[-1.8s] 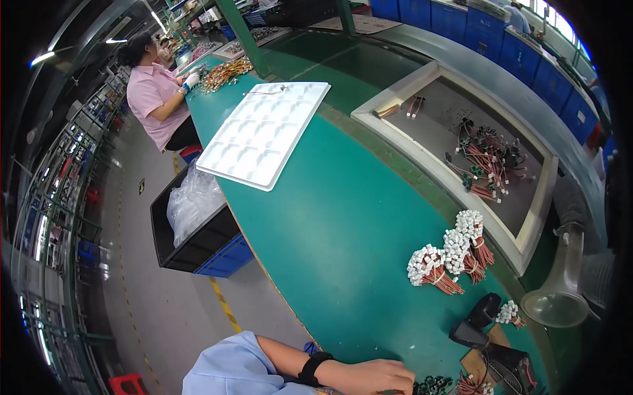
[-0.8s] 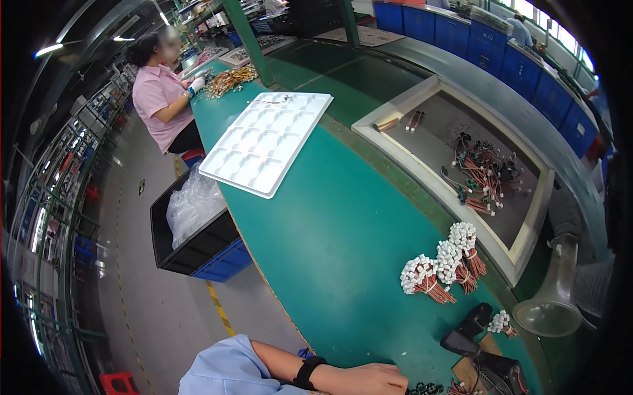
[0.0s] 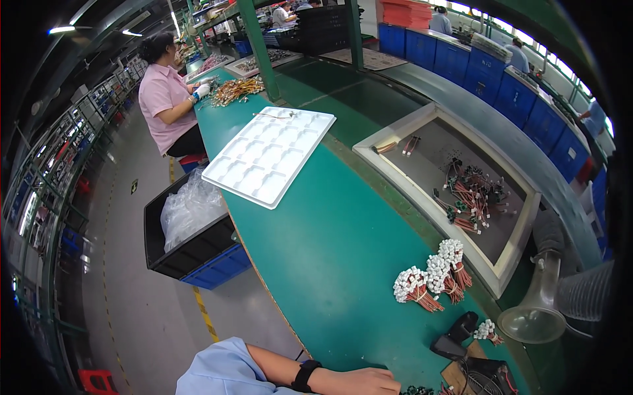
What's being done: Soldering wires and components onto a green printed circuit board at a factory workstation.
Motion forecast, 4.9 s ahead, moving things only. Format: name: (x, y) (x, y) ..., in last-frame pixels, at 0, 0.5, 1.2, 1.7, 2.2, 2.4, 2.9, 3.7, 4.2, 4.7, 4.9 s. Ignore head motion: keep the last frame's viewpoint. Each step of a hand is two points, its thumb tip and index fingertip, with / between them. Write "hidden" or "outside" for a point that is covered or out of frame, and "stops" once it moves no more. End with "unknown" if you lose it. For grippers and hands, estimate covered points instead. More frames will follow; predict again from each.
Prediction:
red wire with white connector: hidden hidden (369, 385) (383, 370) (385, 364) (380, 368) hidden hidden hidden hidden hidden
left hand: outside (376, 394)/(381, 392) (353, 373)/(358, 371) (376, 366)/(378, 363) (373, 362)/(375, 360) (368, 367)/(370, 366) outside outside outside outside outside

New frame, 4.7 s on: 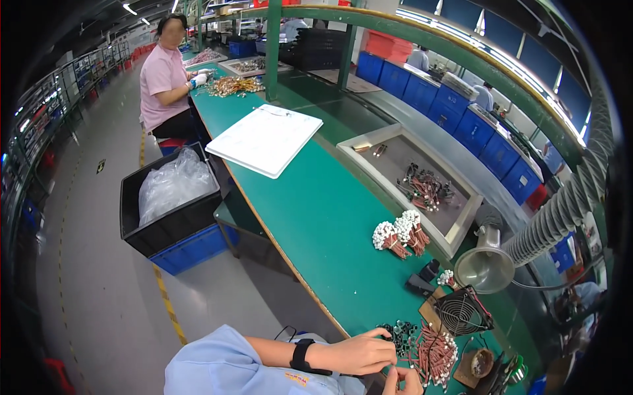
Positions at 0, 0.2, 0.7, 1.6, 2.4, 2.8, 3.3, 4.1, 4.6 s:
left hand: (387, 365)/(389, 363) (388, 368)/(389, 366) (390, 370)/(390, 367) (412, 361)/(409, 356) (411, 381)/(407, 376) (410, 385)/(407, 379) (409, 384)/(408, 381) (406, 354)/(408, 357) (404, 365)/(407, 364)
right hand: (397, 368)/(398, 372) (397, 373)/(398, 376) (395, 382)/(395, 385) (418, 379)/(414, 384) (411, 385)/(410, 386) (411, 389)/(411, 387) (414, 390)/(415, 389) (418, 383)/(415, 388) (413, 385)/(414, 391)

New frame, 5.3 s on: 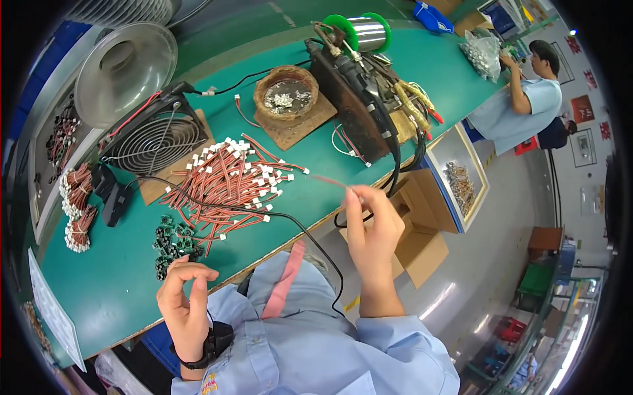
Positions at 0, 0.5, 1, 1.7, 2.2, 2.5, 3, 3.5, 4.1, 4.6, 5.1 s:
red wire with white connector: (330, 182) (325, 138) (331, 163) (342, 148) (212, 264) (199, 278) (208, 283) (161, 288) (158, 285) (177, 289) (179, 314)
red wire with white connector: (349, 144) (349, 144) (349, 144) (346, 151) (204, 264) (191, 280) (202, 284) (149, 289) (149, 293) (173, 296) (168, 316)
red wire with white connector: (243, 114) (243, 114) (243, 114) (243, 114) (243, 114) (243, 114) (243, 114) (243, 114) (255, 103) (183, 330) (168, 319)
left hand: (203, 277)/(207, 278) (201, 278)/(203, 279) (190, 279)/(192, 279) (187, 274)/(190, 276) (220, 288)/(235, 256) (192, 292)/(224, 269) (195, 299)/(228, 283) (145, 274)/(171, 289) (150, 282)/(176, 304) (154, 271)/(196, 298) (189, 327)/(203, 320)
right hand: (343, 198)/(347, 194) (346, 152)/(349, 151) (355, 165)/(358, 160) (356, 169)/(355, 159) (243, 299)/(236, 290) (233, 305)/(220, 295) (242, 304)/(226, 294) (264, 139)/(270, 139) (279, 116)/(282, 115) (210, 289)/(204, 291) (192, 299)/(185, 305)

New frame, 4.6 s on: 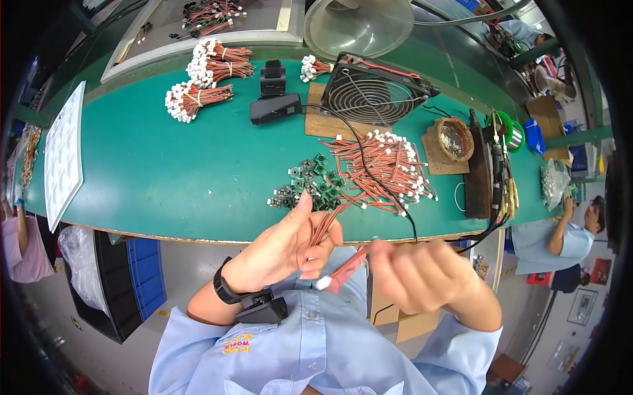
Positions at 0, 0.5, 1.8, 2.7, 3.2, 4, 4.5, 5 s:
red wire with white connector: (324, 225) (309, 248) hidden (312, 246) (232, 203) (178, 210) (292, 239) (396, 241)
red wire with white connector: (318, 229) (300, 244) hidden (316, 239) (222, 209) (174, 208) (279, 238) (366, 256)
red wire with white connector: (346, 266) (317, 248) hidden (307, 246) (235, 200) (186, 201) (308, 242) (410, 239)
black wrist camera with strap: (275, 101) (275, 101) (275, 101) (275, 101) (275, 101) (282, 154) (358, 229) (413, 242)
left hand: (310, 195)/(336, 243) (322, 266)/(334, 266) (319, 266)/(332, 258) (319, 265)/(339, 266) (231, 215)/(255, 235) (204, 208)/(214, 189) (335, 283)/(333, 245) (403, 267)/(397, 257)
right hand: (385, 241)/(388, 240) (344, 242)/(338, 243) (324, 264)/(324, 247) (337, 236)/(330, 229) (327, 178)/(321, 155) (323, 153)/(310, 119) (398, 208)/(365, 194) (423, 289)/(423, 258)

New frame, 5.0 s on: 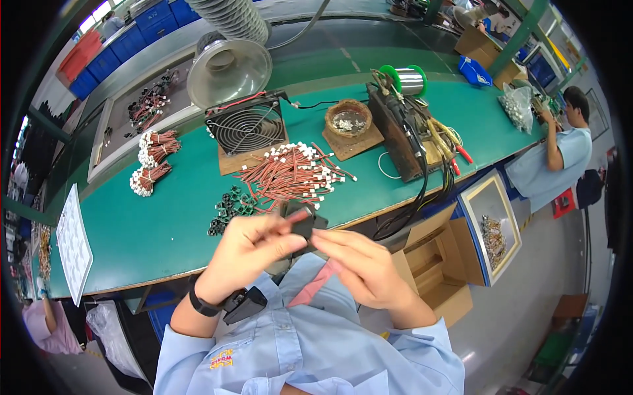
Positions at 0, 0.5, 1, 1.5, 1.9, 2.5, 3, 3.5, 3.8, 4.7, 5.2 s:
red wire with white connector: (282, 225) (323, 248) (361, 290) (349, 267) (339, 250) (326, 225) (315, 238) (311, 247) (270, 250) (266, 256) (165, 152)
red wire with white connector: (252, 243) (324, 240) (358, 294) (345, 271) (335, 252) (320, 226) (302, 232) (283, 238) (270, 242) (268, 258) (166, 154)
red wire with white connector: (292, 219) (330, 249) (366, 289) (355, 267) (346, 249) (334, 224) (313, 232) (291, 241) (276, 246) (265, 255) (164, 148)
black wrist camera with strap: (300, 221) (350, 214) (384, 218) (398, 249) (323, 268) (336, 262) (337, 265) (334, 277) hidden hidden hidden
left hand: (298, 246)/(294, 240) (328, 272)/(323, 267) (353, 295)/(349, 289) (340, 296)/(341, 288) (335, 241)/(347, 256) (336, 231)/(348, 243) (339, 269)/(338, 232) (324, 275)/(328, 245) (280, 264)/(291, 255) (264, 270)/(257, 271) (161, 166)/(158, 175)
right hand: (339, 262)/(321, 233) (356, 273)/(316, 225) (340, 248)/(357, 166) (341, 221)/(335, 198) (429, 229)/(433, 235) (408, 216)/(415, 204) (414, 209)/(420, 200) (392, 195)/(386, 179) (266, 258)/(260, 229) (283, 254)/(282, 253) (325, 230)/(328, 226)

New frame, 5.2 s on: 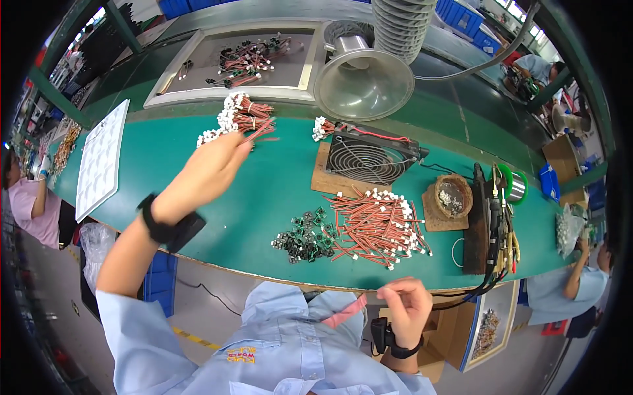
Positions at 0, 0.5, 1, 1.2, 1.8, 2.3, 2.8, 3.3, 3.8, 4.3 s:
red wire with white connector: (259, 132) (299, 120) (305, 121) (305, 121) (305, 121) (305, 121) (305, 121) (305, 121) (305, 121) hidden
red wire with white connector: (261, 137) (300, 122) (308, 126) (308, 126) (308, 126) (308, 126) (308, 126) (308, 126) hidden hidden
red wire with white connector: (261, 128) (303, 116) (302, 119) (302, 119) (302, 119) (302, 119) (302, 119) (302, 119) hidden hidden
black soldering iron with solder feeder: (494, 215) (494, 215) (494, 215) (512, 216) (461, 252) (484, 221) (465, 197) (492, 265) (488, 279) (496, 312)
brown solder waste bowl on a board: (452, 197) (452, 197) (452, 197) (452, 197) (452, 197) (452, 197) (452, 197) (452, 197) (452, 197) (457, 217)
left hand: (247, 146)/(238, 153) (288, 132)/(281, 114) (258, 263)/(261, 250) (255, 260)/(260, 251) (264, 254)/(265, 247) (266, 262)/(269, 257) (267, 270)/(268, 264) (273, 269)/(277, 263) (430, 231)/(442, 215) (436, 233)/(438, 226)
right hand: (388, 290)/(393, 288) (443, 290)/(441, 281) (504, 238)/(487, 216) (512, 242)/(502, 219) (441, 265)/(458, 257) (465, 241)/(474, 231) (446, 218)/(454, 207) (464, 272)/(480, 266) (466, 283)/(479, 283) (475, 316)/(487, 318)

